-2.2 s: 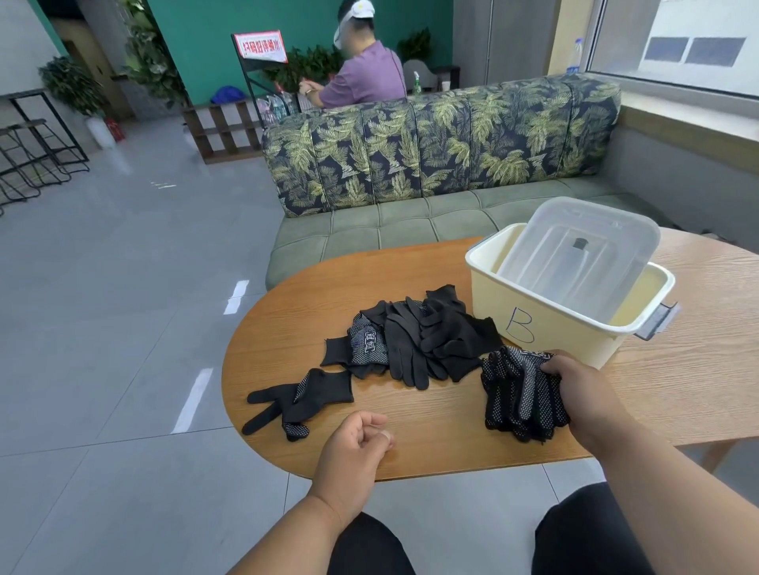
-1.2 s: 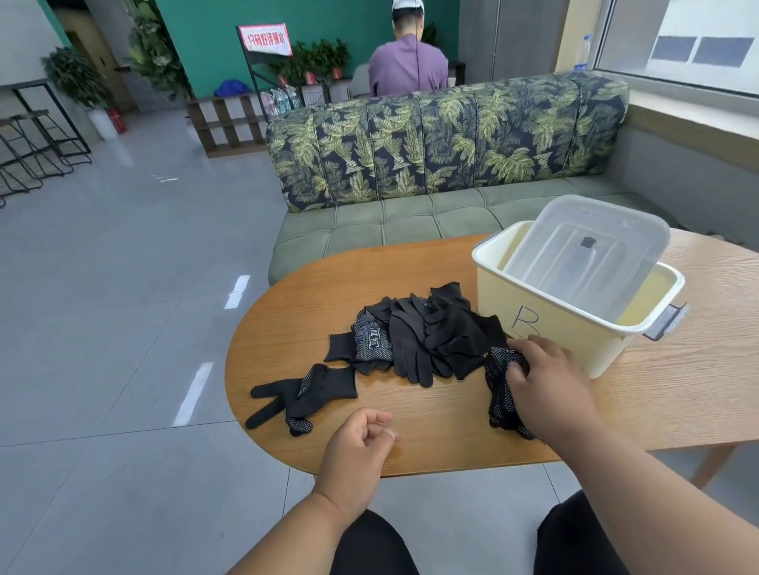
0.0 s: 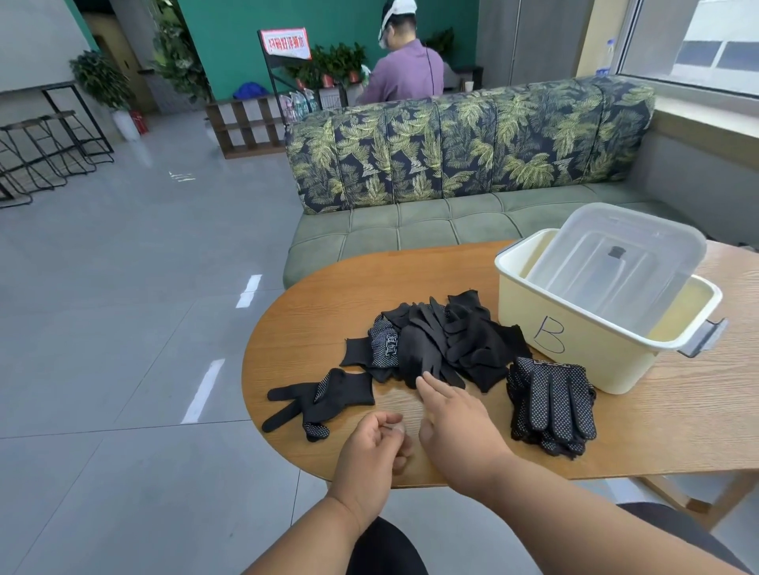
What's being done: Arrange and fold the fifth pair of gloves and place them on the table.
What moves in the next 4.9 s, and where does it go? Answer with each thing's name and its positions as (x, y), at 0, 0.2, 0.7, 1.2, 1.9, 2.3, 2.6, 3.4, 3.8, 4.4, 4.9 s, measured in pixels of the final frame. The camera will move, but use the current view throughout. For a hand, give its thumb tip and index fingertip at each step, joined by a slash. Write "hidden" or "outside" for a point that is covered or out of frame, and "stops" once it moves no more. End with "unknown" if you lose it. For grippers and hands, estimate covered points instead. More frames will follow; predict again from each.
black dotted work glove: (320, 400) (320, 400) (320, 400) (320, 400) (289, 367) (386, 411) (393, 414) (413, 460) (413, 460) (417, 476) (421, 475)
black dotted work glove: (419, 353) (414, 355) (387, 421) (429, 447) (465, 404) (464, 386) (475, 385) (418, 388) (415, 431) stops
left hand: (399, 425)/(403, 419) (385, 406)/(401, 407) (384, 428)/(392, 412) (397, 455)/(418, 427) (315, 390)/(292, 370) (430, 465)/(412, 420) (451, 466)/(437, 414) (364, 424)/(373, 415) (335, 419)/(332, 404) (370, 423)/(364, 429) (367, 427)/(365, 449)
right hand: (427, 416)/(417, 372) (417, 418)/(395, 387) (433, 421)/(423, 424) (442, 412)/(435, 423) (464, 364)/(452, 377) (479, 348)/(460, 354) (489, 347)/(472, 359) (429, 352)/(414, 362) (454, 416)/(450, 425) (477, 441)/(476, 399) (474, 432)/(477, 392)

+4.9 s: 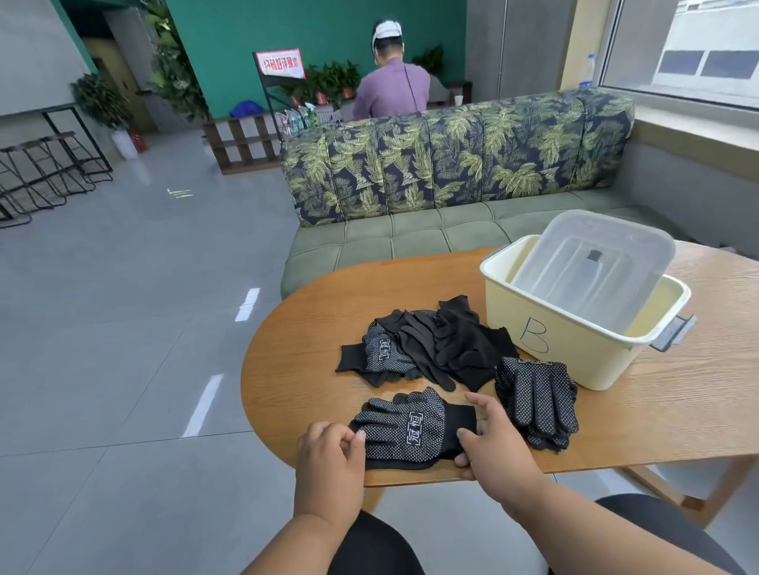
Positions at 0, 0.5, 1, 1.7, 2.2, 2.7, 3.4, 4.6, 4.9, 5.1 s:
left hand: (360, 428)/(359, 449) (377, 450)/(367, 455) (359, 432)/(358, 438) (357, 410)/(354, 424) (361, 399)/(355, 396) (366, 400)/(364, 405) (417, 390)/(418, 384) (407, 389)/(398, 374) (413, 400)/(405, 380) (419, 416)/(414, 395)
right hand: (463, 429)/(465, 392) (463, 427)/(465, 391) (459, 427)/(452, 399) (458, 428)/(449, 411) (457, 434)/(448, 415) (456, 435)/(447, 417) (433, 438)/(433, 407) (437, 445)/(429, 415) (436, 443)/(429, 410) (434, 440)/(431, 405)

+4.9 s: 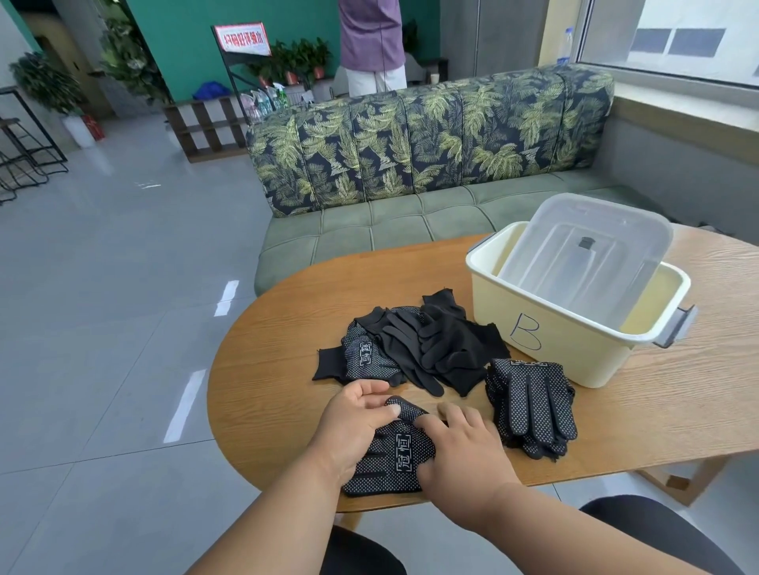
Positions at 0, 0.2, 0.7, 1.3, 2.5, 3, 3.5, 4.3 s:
black dotted work glove: (397, 451) (400, 457) (417, 462) (421, 455) (395, 458) (398, 457) (402, 456) (412, 455)
left hand: (398, 411)/(390, 390) (406, 430)/(399, 407) (411, 443)/(428, 432) (410, 459)/(416, 408) (368, 472)/(351, 477) (363, 520)/(371, 478) (385, 459)/(389, 454) (424, 487)/(418, 435)
right hand: (426, 460)/(417, 420) (424, 456)/(418, 416) (431, 424)/(420, 420) (426, 444)/(429, 431) (397, 480)/(421, 441) (399, 481)/(421, 440) (398, 482)/(422, 442) (436, 444)/(424, 441)

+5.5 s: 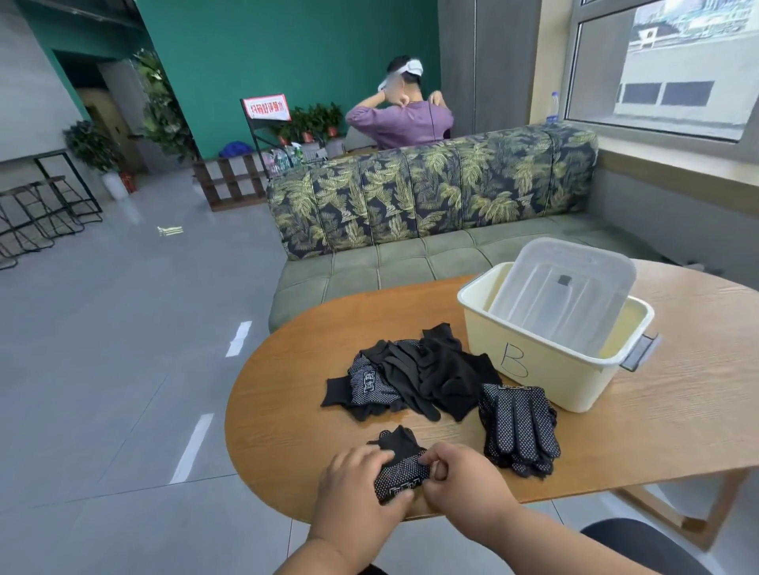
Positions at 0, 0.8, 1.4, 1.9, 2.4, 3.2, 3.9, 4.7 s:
stack of folded black dotted gloves: (519, 428) (519, 428) (519, 428) (511, 428) (501, 430) (388, 462) (380, 461) (372, 450)
black dotted work glove: (401, 467) (402, 455) (457, 408) (512, 410) (501, 413) (392, 478) (383, 485) (375, 461)
left hand: (411, 487)/(394, 446) (393, 466)/(394, 451) (365, 448)/(375, 454) (374, 468)/(380, 464) (374, 469)/(381, 464) (404, 509)/(389, 441) (407, 504)/(386, 435) (381, 451)/(367, 421)
right hand: (432, 480)/(421, 466) (411, 464)/(421, 458) (468, 402)/(462, 395) (527, 406)/(531, 407) (507, 417)/(511, 417) (412, 498)/(400, 433) (384, 506)/(386, 420) (397, 433)/(408, 412)

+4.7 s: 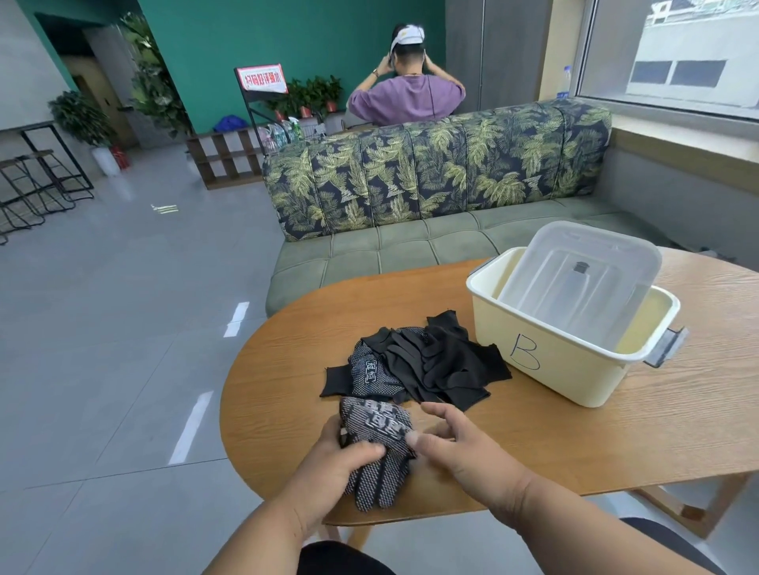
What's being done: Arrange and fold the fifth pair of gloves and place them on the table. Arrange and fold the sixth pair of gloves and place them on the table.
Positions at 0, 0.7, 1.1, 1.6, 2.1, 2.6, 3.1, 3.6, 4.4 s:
stack of folded black dotted gloves: (377, 451) (292, 424) stops
black dotted work glove: (379, 460) (291, 419) (291, 419) (285, 417) stops
black dotted work glove: (369, 373) (369, 373) (369, 373) (369, 373) (370, 368) (393, 393) (449, 425) (462, 455) (469, 460)
left hand: (386, 451)/(370, 416) (298, 415)/(298, 420) (287, 406)/(283, 411) (409, 416)/(398, 384) (425, 382)/(411, 359) (437, 440)/(411, 387) (437, 494)/(448, 482) (428, 517)/(422, 509) (429, 471)/(426, 428)
right hand: (404, 433)/(415, 407) (450, 425)/(446, 420) (451, 426)/(446, 420) (451, 426)/(446, 420) (452, 426)/(448, 421) (456, 414)/(449, 424) (476, 392)/(453, 413) (491, 434)/(490, 438) (488, 408)/(488, 376)

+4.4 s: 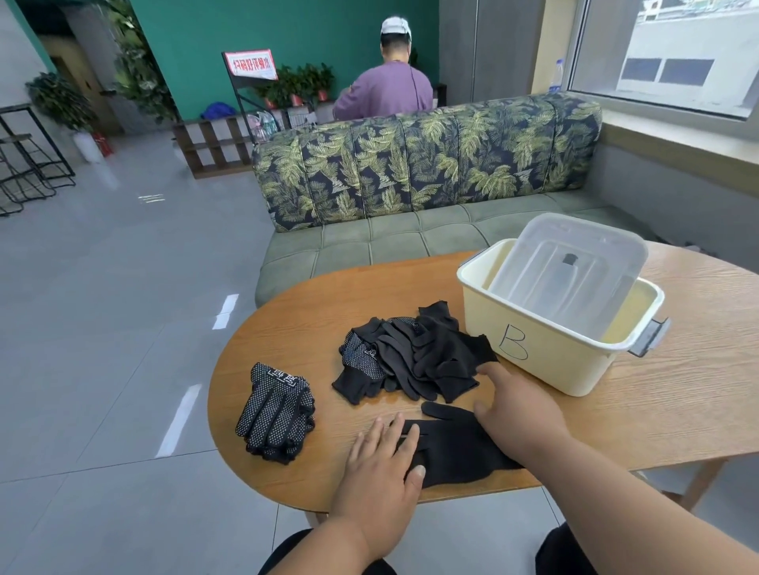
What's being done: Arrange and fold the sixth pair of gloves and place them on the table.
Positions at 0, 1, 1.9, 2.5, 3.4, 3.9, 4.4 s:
black dotted work glove: (458, 362) (463, 367) (463, 372) (466, 389) (444, 438) (453, 447) (453, 445)
left hand: (418, 459)/(416, 417) (417, 460)/(402, 408) (399, 438)/(387, 442) (398, 440)/(390, 452) (374, 430)/(394, 439) (399, 443)/(398, 425) (403, 437)/(401, 433)
right hand: (477, 397)/(478, 365) (486, 383)/(479, 369) (494, 384)/(498, 396) (493, 372)/(497, 381) (471, 395)/(466, 392) (497, 437)/(478, 402) (501, 427)/(478, 405)

